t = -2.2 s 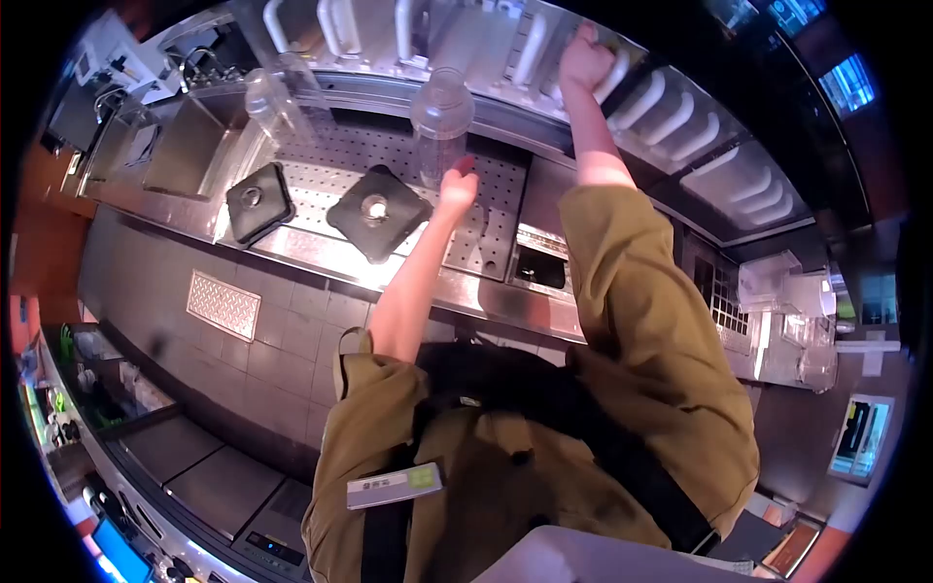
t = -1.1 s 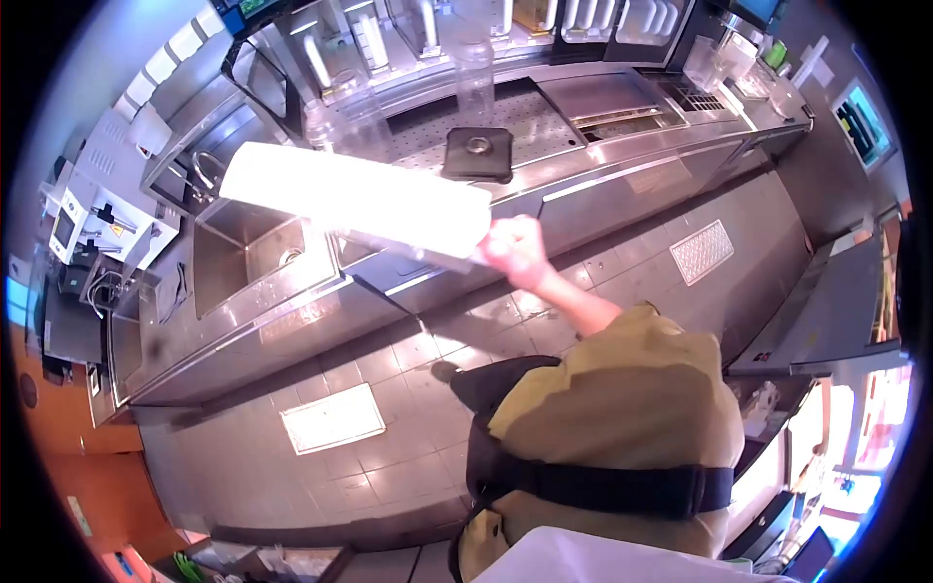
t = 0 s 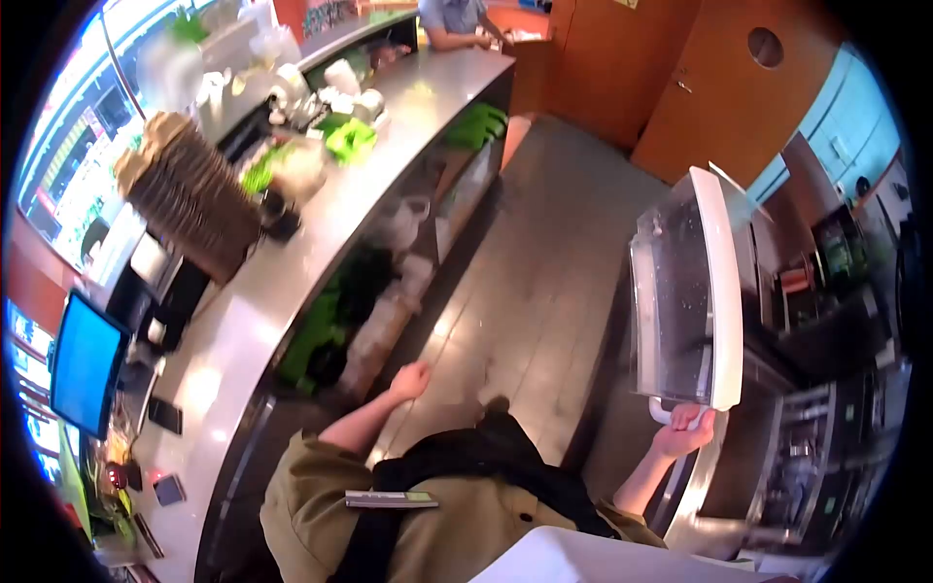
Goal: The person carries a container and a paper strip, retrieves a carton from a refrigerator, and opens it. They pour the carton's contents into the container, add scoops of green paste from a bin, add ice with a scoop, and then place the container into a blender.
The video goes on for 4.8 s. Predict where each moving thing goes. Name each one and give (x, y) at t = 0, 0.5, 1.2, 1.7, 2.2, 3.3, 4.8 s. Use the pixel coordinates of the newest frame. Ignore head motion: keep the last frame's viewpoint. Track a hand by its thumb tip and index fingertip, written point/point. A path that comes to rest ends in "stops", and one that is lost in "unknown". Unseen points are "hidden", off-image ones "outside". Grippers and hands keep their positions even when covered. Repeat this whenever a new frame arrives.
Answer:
clear plastic container with white handle: (679, 299) (676, 113) (730, 115) (758, 133) (800, 160) hidden (866, 352)
long white lid strip: (722, 284) (691, 96) (741, 116) (769, 143) (800, 157) (823, 202) (869, 356)
left hand: (429, 371)/(427, 373) (438, 254)/(431, 256) (580, 126)/(575, 129) (696, 105)/(697, 105) (760, 180)/(759, 185) (799, 229)/(797, 230) (867, 334)/(870, 336)
right hand: (716, 410)/(690, 422) (701, 148)/(691, 153) (733, 122)/(727, 125) (754, 132)/(750, 132) (787, 157)/(788, 160) (819, 200)/(816, 202) (861, 335)/(858, 339)

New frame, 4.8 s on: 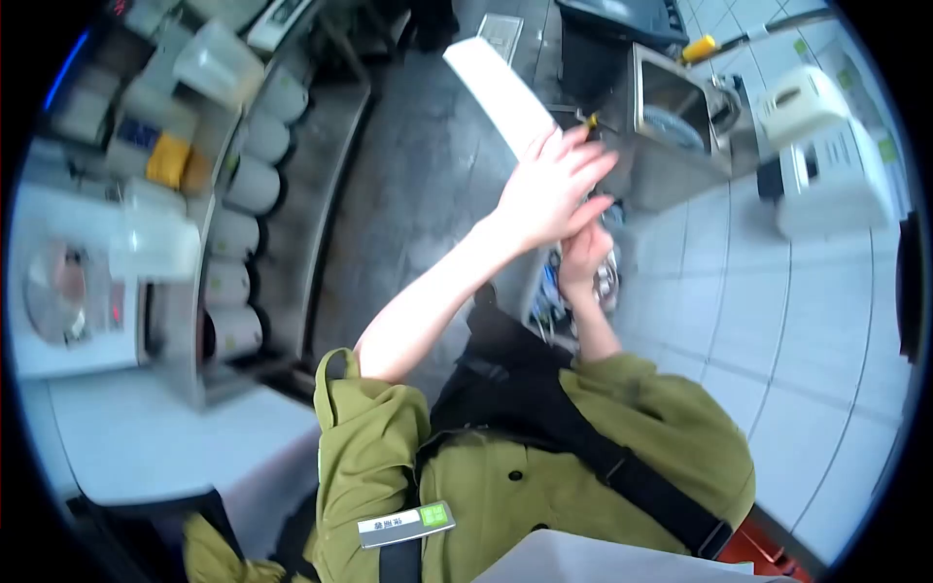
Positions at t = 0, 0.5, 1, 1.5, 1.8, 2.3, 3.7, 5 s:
clear plastic container with white handle: (522, 128) outside outside outside outside outside hidden hidden
long white lid strip: (503, 99) outside outside outside outside outside stops
left hand: (597, 194)/(608, 159) outside outside outside outside outside outside outside
right hand: (582, 217)/(566, 216) outside outside outside outside outside outside outside

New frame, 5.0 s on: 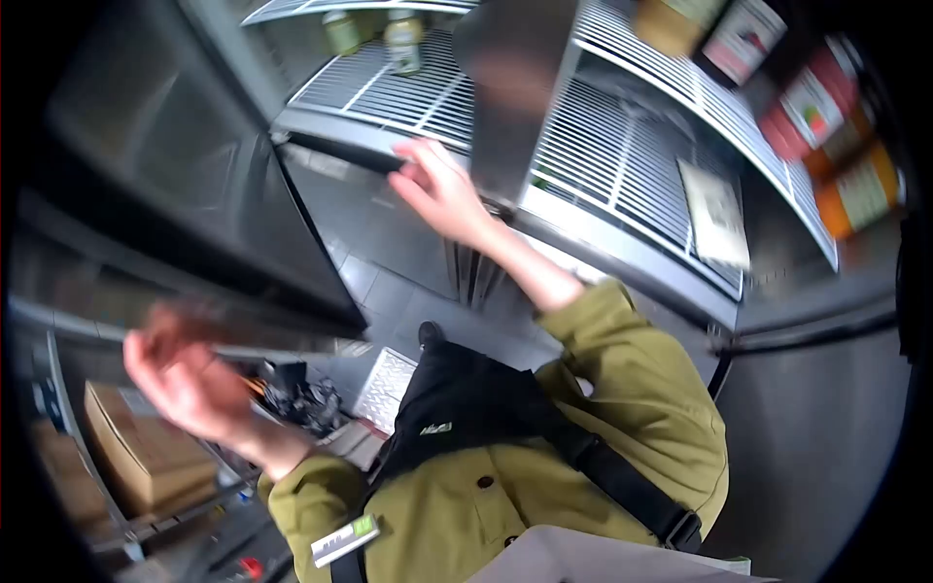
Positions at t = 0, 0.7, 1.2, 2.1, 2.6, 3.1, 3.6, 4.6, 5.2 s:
white coconut milk carton: hidden outside (496, 36) (342, 357) (146, 248) (113, 178) (101, 152) (124, 99) (118, 104)
tall steel refrigerator door: (160, 189) (214, 297) (214, 297) (214, 297) (214, 297) hidden hidden hidden hidden
left hand: (173, 370)/(136, 323) (176, 317)/(170, 323) (135, 355)/(126, 362) (286, 400)/(267, 341) (150, 237)/(126, 239) (106, 180)/(116, 173) (98, 151)/(98, 151) (124, 102)/(119, 97) (113, 105)/(124, 97)
right hand: (401, 180)/(403, 157) outside (483, 9)/(514, 17) (337, 384)/(342, 337) (143, 223)/(147, 211) (111, 168)/(110, 162) (100, 142)/(103, 137) (123, 92)/(128, 88) (120, 96)/(120, 94)

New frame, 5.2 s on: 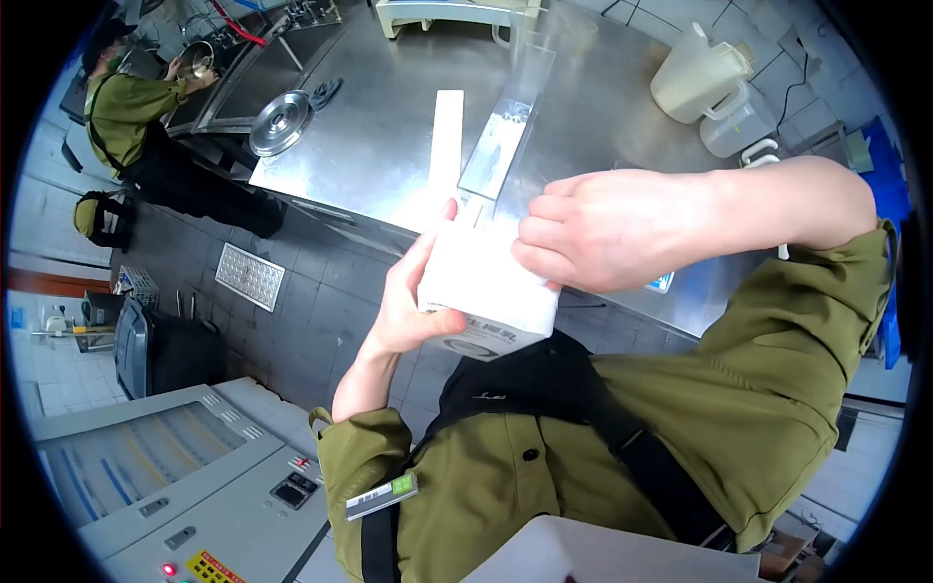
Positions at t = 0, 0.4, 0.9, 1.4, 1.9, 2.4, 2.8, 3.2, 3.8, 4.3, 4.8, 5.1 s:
white coconut milk carton: (488, 289) (474, 269) (463, 250) (455, 241) (438, 248) (439, 247) (449, 245) (458, 243) (471, 224) stops
small white screw cap: hidden (516, 225) (496, 257) (483, 279) (473, 295) hidden hidden hidden hidden hidden hidden hidden
left hand: (467, 321)/(445, 206) (462, 295)/(425, 195) (455, 273)/(409, 182) (449, 225)/(419, 177) (451, 191)/(421, 172) (462, 178)/(436, 189) (486, 189)/(447, 186) (497, 190)/(458, 183) (504, 176)/(470, 174) (518, 177)/(482, 168) (518, 183)/(480, 174) (517, 186)/(475, 176)
right hand: (563, 266)/(556, 246) (541, 246)/(547, 194) (507, 224)/(500, 191) (555, 253)/(543, 255) (461, 309)/(448, 288) (462, 306)/(432, 291) (469, 300)/(428, 289) (483, 294)/(437, 289) (498, 272)/(453, 265) (492, 264)/(460, 262) (487, 264)/(457, 273) (486, 266)/(456, 281)

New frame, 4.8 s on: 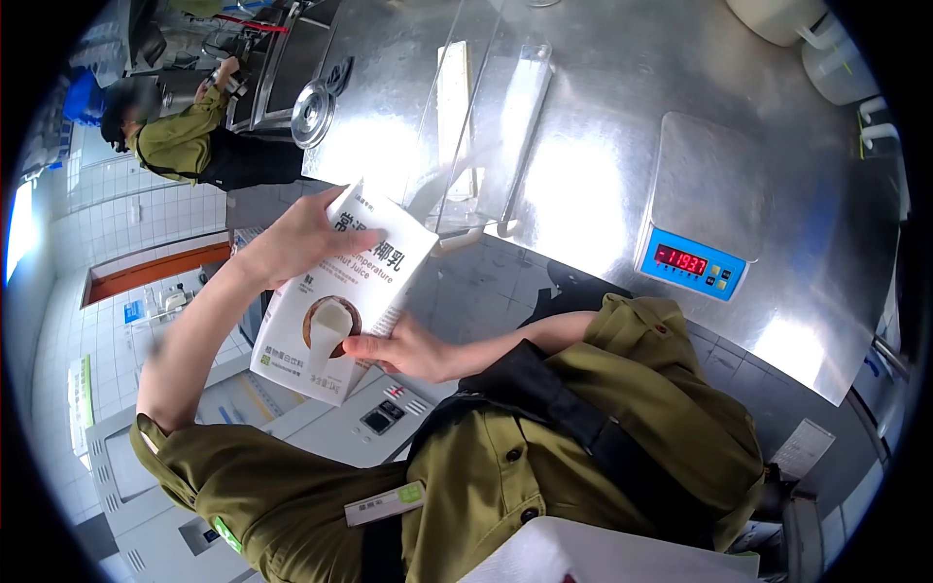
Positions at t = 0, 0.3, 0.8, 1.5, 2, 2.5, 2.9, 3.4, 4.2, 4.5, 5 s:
left hand: (382, 242)/(371, 218) (383, 245)/(369, 220) (386, 247)/(371, 217) (386, 246)/(373, 211) (387, 243)/(377, 203) (385, 244)/(373, 197) (383, 251)/(375, 192) (384, 243)/(374, 191) (378, 245)/(368, 190) (373, 250)/(364, 193) (367, 250)/(359, 192)
right hand: (350, 342)/(343, 339) (351, 342)/(346, 344) (351, 342)/(346, 348) (350, 342)/(337, 324) (361, 314)/(353, 311) (360, 312)/(347, 295) (385, 289)/(386, 314) (386, 284)/(385, 308) stops

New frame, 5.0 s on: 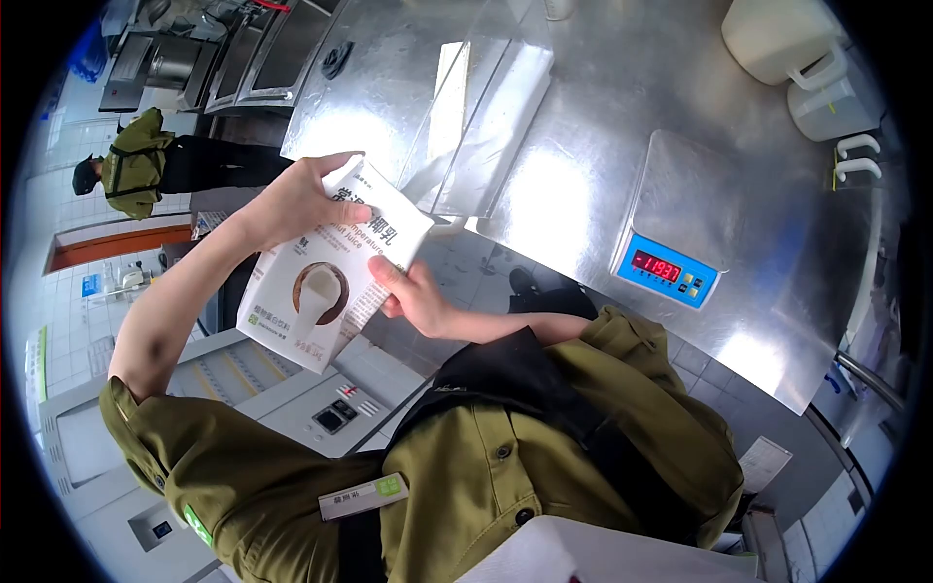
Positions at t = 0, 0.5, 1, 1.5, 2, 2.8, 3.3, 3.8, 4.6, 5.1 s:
white coconut milk carton: (331, 265) (371, 278) (402, 320) (446, 399) (475, 487) (596, 493) (595, 424) (586, 394) (598, 388) (662, 369)
small white screw cap: hidden hidden (410, 281) (474, 411) (510, 512) (634, 494) hidden hidden hidden hidden
small steel cooler door: hidden hidden hidden hidden (693, 364) (693, 364) (693, 364) (693, 364) (684, 471) (686, 449)
left hand: (371, 218)/(365, 163) (376, 257)/(345, 187) (407, 321)/(350, 256) (449, 398)/(414, 350) (472, 493)/(491, 456) (590, 493)/(621, 472) (589, 423)/(617, 408) (586, 407)/(610, 385) (590, 384)/(604, 373) (656, 365)/(666, 358)
right hand: (375, 259)/(373, 282) (503, 279)/(485, 276) (426, 307)/(408, 284) (477, 425)/(478, 407) (517, 520)/(508, 512) (634, 516)/(645, 498) (642, 410)/(623, 427) (620, 387)/(616, 397) (644, 461)/(660, 461) (671, 371)/(671, 377)

